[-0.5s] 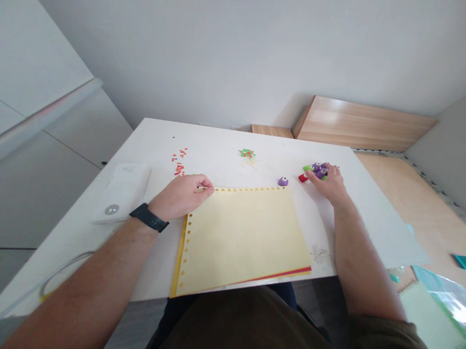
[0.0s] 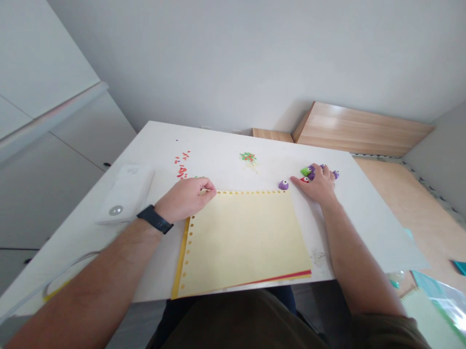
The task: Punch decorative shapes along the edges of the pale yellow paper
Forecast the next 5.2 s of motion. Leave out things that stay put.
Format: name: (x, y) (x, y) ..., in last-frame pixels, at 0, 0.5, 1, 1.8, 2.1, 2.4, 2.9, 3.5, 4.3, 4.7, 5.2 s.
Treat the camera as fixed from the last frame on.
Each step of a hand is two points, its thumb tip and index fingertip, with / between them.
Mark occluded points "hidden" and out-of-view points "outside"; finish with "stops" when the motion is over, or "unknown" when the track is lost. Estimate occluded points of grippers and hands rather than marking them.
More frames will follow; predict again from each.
bunch of colorful craft punches: (317, 174) (316, 170) (306, 163) (271, 148) (259, 145) (249, 143) (226, 140) (198, 146) stops
right hand: (294, 179)/(312, 166) (303, 174)/(325, 161) (297, 167)/(308, 158) (264, 153)/(269, 143) (253, 151)/(258, 140) (244, 148)/(247, 137) (222, 147)/(224, 134) (190, 155)/(193, 139) (214, 155)/(209, 139) (213, 161)/(203, 159) (222, 171)/(206, 167)

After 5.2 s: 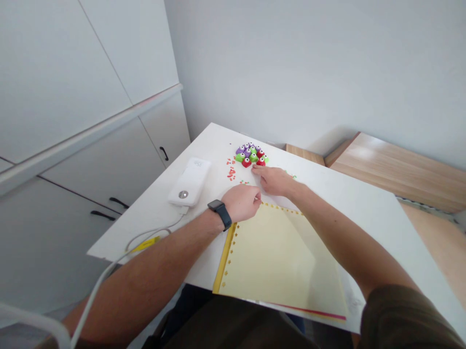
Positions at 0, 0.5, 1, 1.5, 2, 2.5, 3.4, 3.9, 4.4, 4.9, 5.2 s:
pile of green and orange paper cutouts: (293, 177) (285, 172) (288, 174) (292, 176) (295, 178) (293, 178) (289, 180) (310, 180) stops
right hand: (264, 180)/(249, 173) (290, 185)/(281, 179) (266, 174)/(258, 166) (265, 174)/(258, 166) (264, 172)/(257, 164) (275, 180)/(269, 175) (286, 183)/(291, 171) (277, 190)/(281, 175) (278, 194)/(278, 179) (289, 195)/(292, 181) (298, 197)/(299, 182)

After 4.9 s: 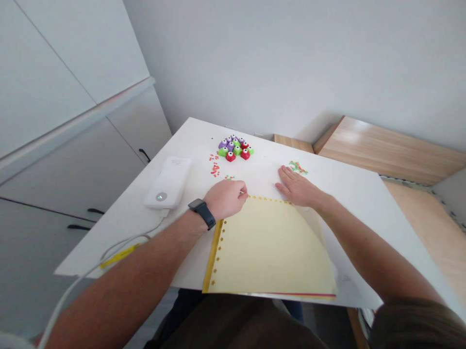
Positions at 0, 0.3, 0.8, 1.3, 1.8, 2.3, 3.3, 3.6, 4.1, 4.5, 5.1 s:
pale yellow paper with punched edges: (270, 244) (270, 244) (270, 244) (270, 244) (270, 244) (270, 244) (270, 244) (270, 245) (270, 245) (270, 241) (272, 231)
single purple craft punch: (310, 198) (310, 198) (310, 198) (310, 198) (310, 198) (310, 198) (310, 198) (310, 198) (311, 197) (316, 191) (326, 193)
left hand: (246, 193)/(245, 197) (246, 193)/(245, 196) (246, 193)/(245, 196) (246, 193)/(245, 196) (247, 193)/(245, 196) (246, 193)/(245, 196) (246, 193)/(244, 196) (246, 193)/(243, 197) (247, 192)/(244, 195) (250, 190)/(245, 193) (250, 184)/(245, 185)
right hand: (277, 186)/(280, 171) (286, 186)/(287, 171) (291, 188)/(290, 177) (294, 189)/(295, 179) (295, 184)/(295, 180) (286, 185)/(286, 177) (316, 174)/(312, 170) (314, 180)/(315, 173) (308, 196)/(309, 193) (314, 189)/(314, 191) (333, 185)/(324, 187)

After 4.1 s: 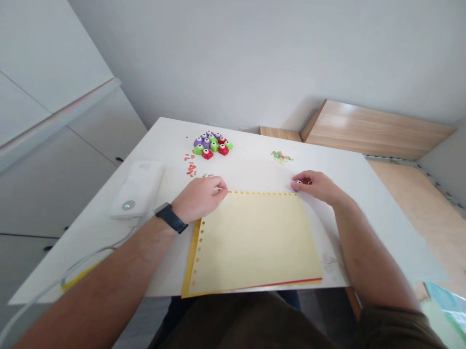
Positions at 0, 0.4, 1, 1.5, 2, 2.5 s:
pale yellow paper with punched edges: (254, 239) (254, 235) (254, 225) stops
single purple craft punch: (297, 185) (301, 179) (311, 179) (307, 179) stops
left hand: (226, 189)/(225, 193) (228, 186)/(225, 190) (227, 180)/(223, 182) stops
right hand: (292, 185)/(293, 182) (297, 177)/(298, 179) (313, 171)/(306, 174) (307, 175)/(305, 179) stops

